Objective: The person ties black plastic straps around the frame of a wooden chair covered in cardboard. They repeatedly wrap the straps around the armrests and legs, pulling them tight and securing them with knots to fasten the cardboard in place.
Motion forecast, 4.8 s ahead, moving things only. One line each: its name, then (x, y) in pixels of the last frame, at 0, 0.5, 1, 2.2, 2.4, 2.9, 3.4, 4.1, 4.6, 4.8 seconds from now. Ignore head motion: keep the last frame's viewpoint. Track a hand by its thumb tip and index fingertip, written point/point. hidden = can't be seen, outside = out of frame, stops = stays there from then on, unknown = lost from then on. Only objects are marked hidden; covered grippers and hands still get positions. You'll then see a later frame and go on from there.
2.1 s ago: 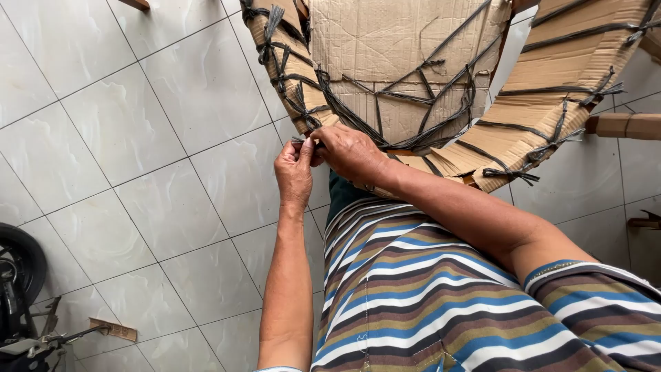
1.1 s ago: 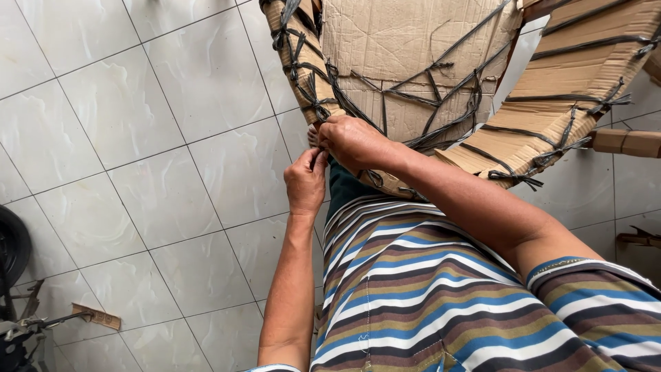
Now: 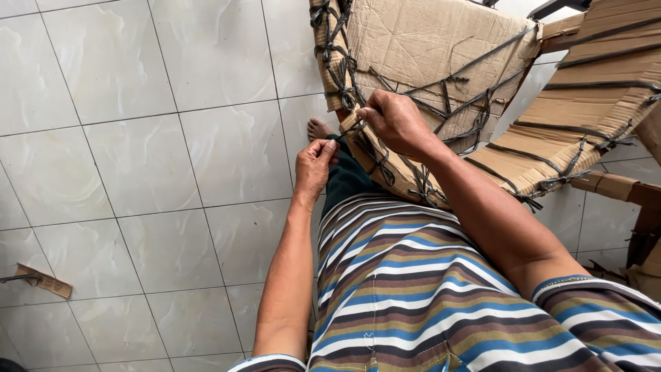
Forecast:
black plastic strap: (345, 133) (338, 144) (354, 127) (342, 127) (340, 125) (340, 125) (334, 123) stops
left hand: (334, 141)/(338, 145) (334, 141)/(339, 149) (333, 134)/(334, 142) (347, 131)/(345, 132) (343, 129)/(343, 131) (338, 123)/(335, 123) (336, 125)/(326, 118) (335, 128)/(327, 119) (332, 124)/(333, 128) (331, 122)/(332, 129)
right hand: (361, 113)/(368, 116) (330, 137)/(339, 133) (367, 115)/(376, 118) (345, 126)/(339, 124) (346, 132)/(341, 129) (347, 126)/(346, 125) (343, 130)/(343, 126) stops

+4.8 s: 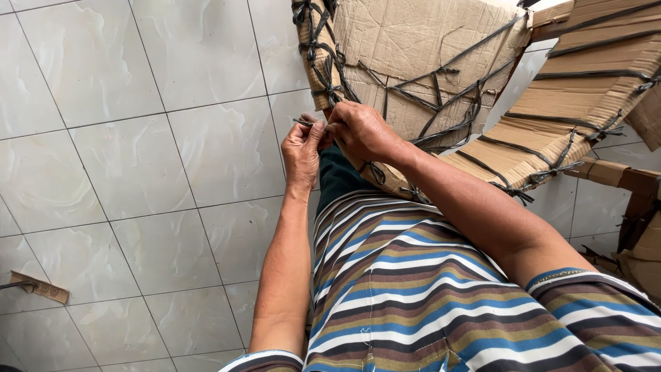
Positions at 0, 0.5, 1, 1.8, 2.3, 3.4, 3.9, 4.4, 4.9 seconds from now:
left hand: (320, 122)/(321, 129) (318, 125)/(321, 127) (306, 120)/(313, 108) (315, 114)/(317, 129) (317, 108)/(314, 128) (317, 109)/(315, 126) (325, 132)/(307, 124) (330, 136)/(307, 121) (325, 137)/(312, 118)

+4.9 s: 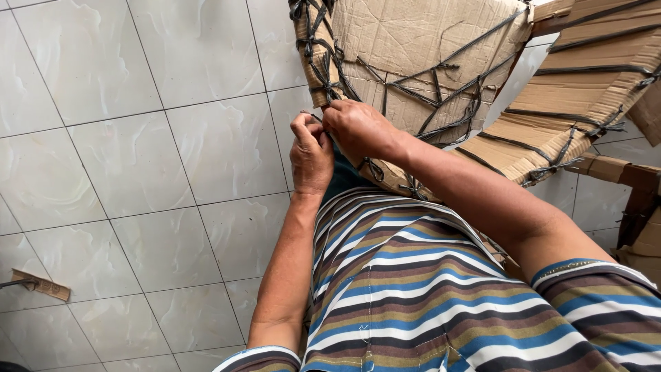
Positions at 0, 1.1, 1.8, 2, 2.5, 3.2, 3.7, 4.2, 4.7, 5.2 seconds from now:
black plastic strap: (319, 121) (323, 128) (327, 128) (332, 129) (336, 130) (335, 126) (336, 129) (346, 125) stops
left hand: (323, 136)/(310, 118) (328, 134)/(326, 135) (327, 137)/(328, 136) (328, 139)/(330, 139) (326, 142)/(328, 141) (336, 127)/(329, 133) (332, 131)/(329, 132) (334, 71)/(290, 54) (326, 63)/(294, 51) (325, 64)/(291, 55)
right hand: (331, 124)/(336, 128) (327, 127)/(333, 128) (336, 125)/(342, 124) (341, 124)/(347, 123) (346, 119)/(350, 120) (347, 121)/(351, 121) (346, 120)/(350, 121) (378, 152)/(377, 140) (429, 121)/(424, 119) (373, 137)/(368, 130)

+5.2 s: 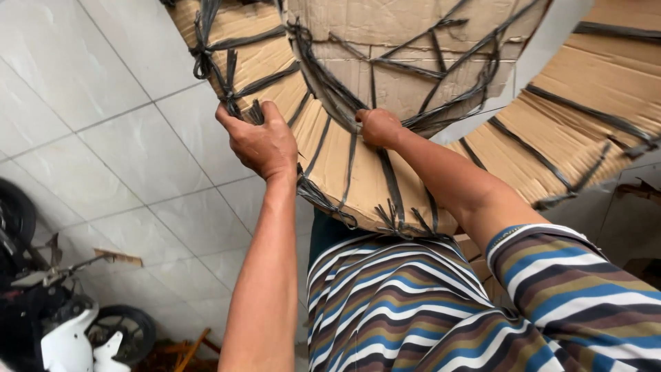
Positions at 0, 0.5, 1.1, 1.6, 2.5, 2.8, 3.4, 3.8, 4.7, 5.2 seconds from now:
black plastic strap: (360, 114) (363, 116) (433, 77) (391, 239) (416, 238) (497, 248) (630, 291) (639, 256) (657, 82) (522, 55)
left hand: (265, 104)/(222, 100) (264, 105)/(225, 104) (265, 104)/(223, 93) (355, 215)/(371, 196) (306, 216)/(320, 207) (465, 259)/(455, 258) (633, 273)/(621, 266) (620, 217)/(605, 215) (525, 96)/(526, 94) (544, 54)/(531, 77)
right hand: (362, 129)/(357, 119) (361, 124)/(362, 126) (434, 94)/(421, 113) (400, 251)/(392, 260) (511, 263)/(497, 264) (557, 252)/(556, 243) (646, 306)/(629, 304) outside (633, 97)/(628, 98) (561, 90)/(556, 94)

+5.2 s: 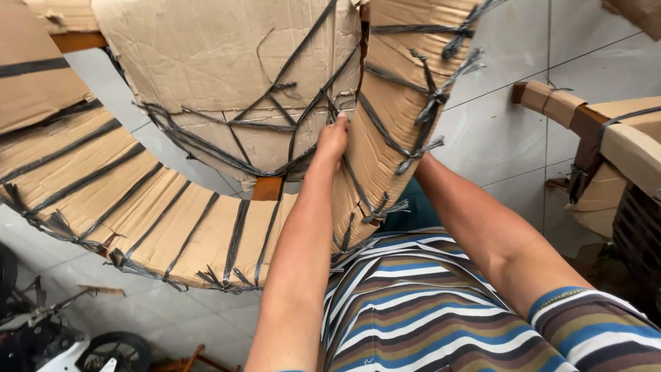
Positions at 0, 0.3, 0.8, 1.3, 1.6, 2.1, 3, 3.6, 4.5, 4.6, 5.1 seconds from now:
black plastic strap: (342, 112) (341, 114) (352, 159) (380, 244) (385, 245) (399, 250) (400, 231) (393, 218) (393, 226) stops
left hand: (347, 115)/(354, 130) (347, 115)/(350, 118) (320, 146)/(328, 150) (368, 200)/(370, 200) (378, 201)/(380, 197) (403, 211)/(411, 202) (386, 189)/(388, 188) (381, 177)/(381, 180) (388, 202)/(384, 199) (391, 202)/(384, 202) (393, 190)/(390, 186)
right hand: (387, 136)/(386, 139) (384, 139)/(385, 147) (427, 162)/(427, 168) (414, 205)/(416, 202) (402, 210)/(407, 209) (396, 215)/(408, 218) (412, 208)/(409, 207) (388, 200)/(393, 194) (394, 198)/(393, 196) (396, 195)/(393, 191) (397, 201)/(397, 195)

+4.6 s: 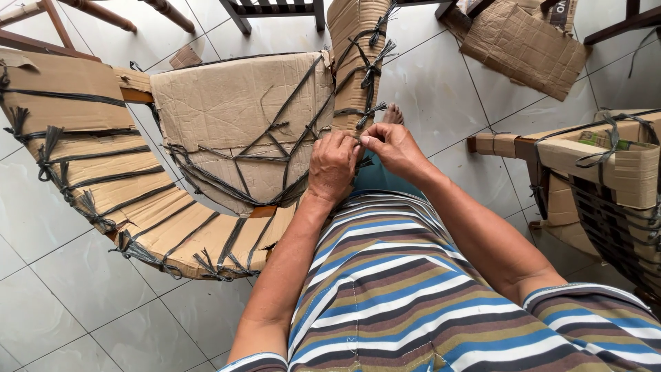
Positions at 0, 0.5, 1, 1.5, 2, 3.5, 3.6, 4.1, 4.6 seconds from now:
left hand: (359, 146)/(354, 146) (357, 129)/(357, 132) (351, 126)/(347, 121) (360, 150)/(356, 140) (359, 144)/(357, 140) (340, 145)/(338, 145) (339, 142)/(340, 138) (306, 179)/(307, 174) (298, 189)/(300, 190)
right hand: (362, 139)/(361, 140) (362, 140)/(362, 135) (361, 144)/(362, 141) (359, 141)/(360, 147) (360, 139)/(361, 146) (385, 136)/(381, 127) (387, 136)/(383, 125) (397, 105)/(390, 98) (340, 70)/(340, 58)

